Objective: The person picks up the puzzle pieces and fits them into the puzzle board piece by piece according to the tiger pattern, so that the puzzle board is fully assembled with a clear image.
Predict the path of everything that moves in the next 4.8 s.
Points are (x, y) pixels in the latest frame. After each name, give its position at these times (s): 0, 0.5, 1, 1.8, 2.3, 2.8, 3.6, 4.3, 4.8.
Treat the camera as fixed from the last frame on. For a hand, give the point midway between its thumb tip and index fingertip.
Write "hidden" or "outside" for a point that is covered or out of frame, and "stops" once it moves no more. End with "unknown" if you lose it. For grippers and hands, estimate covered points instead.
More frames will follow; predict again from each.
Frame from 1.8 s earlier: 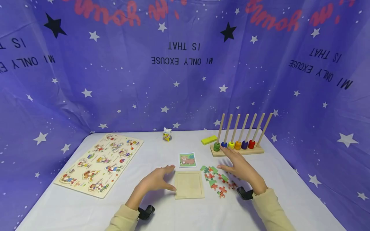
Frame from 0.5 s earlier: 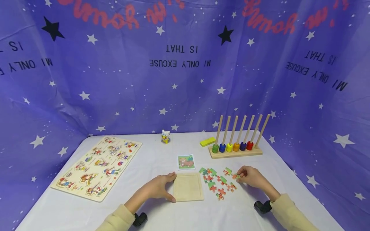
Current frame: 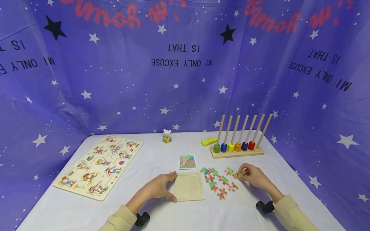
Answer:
green and orange corner puzzle piece: (238, 175) (235, 172) (226, 170) (202, 177) (192, 180) (187, 180) (181, 180) stops
right hand: (239, 177) (235, 172) (225, 170) (201, 173) (191, 177) (186, 176) (181, 178) (181, 181) (181, 181)

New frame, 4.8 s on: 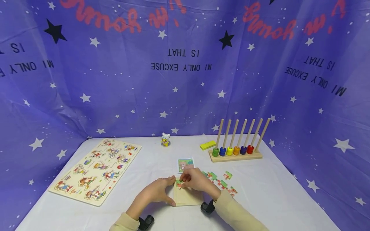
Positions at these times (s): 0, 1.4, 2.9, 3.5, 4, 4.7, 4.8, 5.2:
green and orange edge puzzle piece: (212, 175) hidden (212, 175) (212, 175) (209, 173) (197, 176) (195, 177) (189, 180)
right hand: (180, 185) (207, 172) (213, 177) (213, 179) (212, 172) (200, 175) (198, 175) (192, 178)

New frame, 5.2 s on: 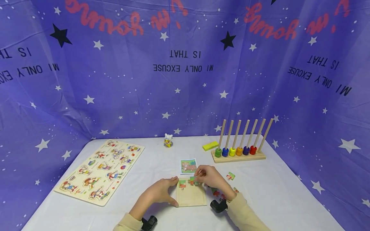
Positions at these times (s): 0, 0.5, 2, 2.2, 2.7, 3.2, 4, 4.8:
right hand: (194, 179) (191, 181) (190, 184) (190, 184) (191, 184) (194, 178) (204, 176) (204, 176)

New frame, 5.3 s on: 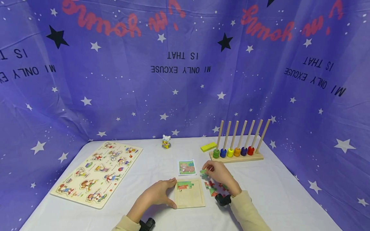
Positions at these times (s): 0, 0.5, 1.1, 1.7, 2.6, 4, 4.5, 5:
green and blue corner puzzle piece: (204, 173) (199, 176) (195, 183) stops
right hand: (203, 172) (198, 174) (194, 181) (194, 182) (193, 187) (193, 186) (193, 186) (198, 179)

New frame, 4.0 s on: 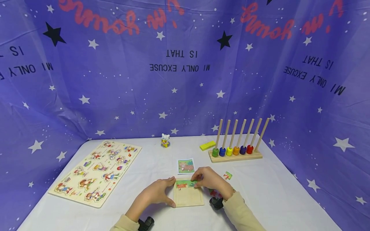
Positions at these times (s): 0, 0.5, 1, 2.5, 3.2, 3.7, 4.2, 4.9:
orange tiger-face puzzle piece: hidden hidden hidden (231, 191) (232, 192) (233, 192) (234, 192) (225, 184)
right hand: (192, 185) (192, 185) (197, 178) (227, 191) (231, 194) (232, 195) (234, 194) (222, 188)

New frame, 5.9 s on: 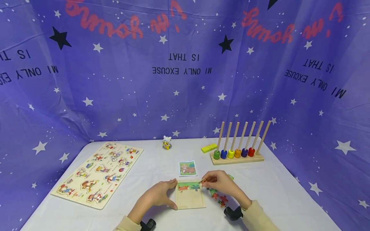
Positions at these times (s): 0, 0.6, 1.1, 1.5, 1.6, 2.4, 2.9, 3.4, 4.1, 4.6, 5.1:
orange tiger-face puzzle piece: (203, 182) (190, 189) (184, 192) stops
right hand: (201, 185) (190, 190) (184, 193) (181, 193) (181, 192) (180, 195) (180, 195) (180, 195) (188, 185) (201, 178) (208, 178)

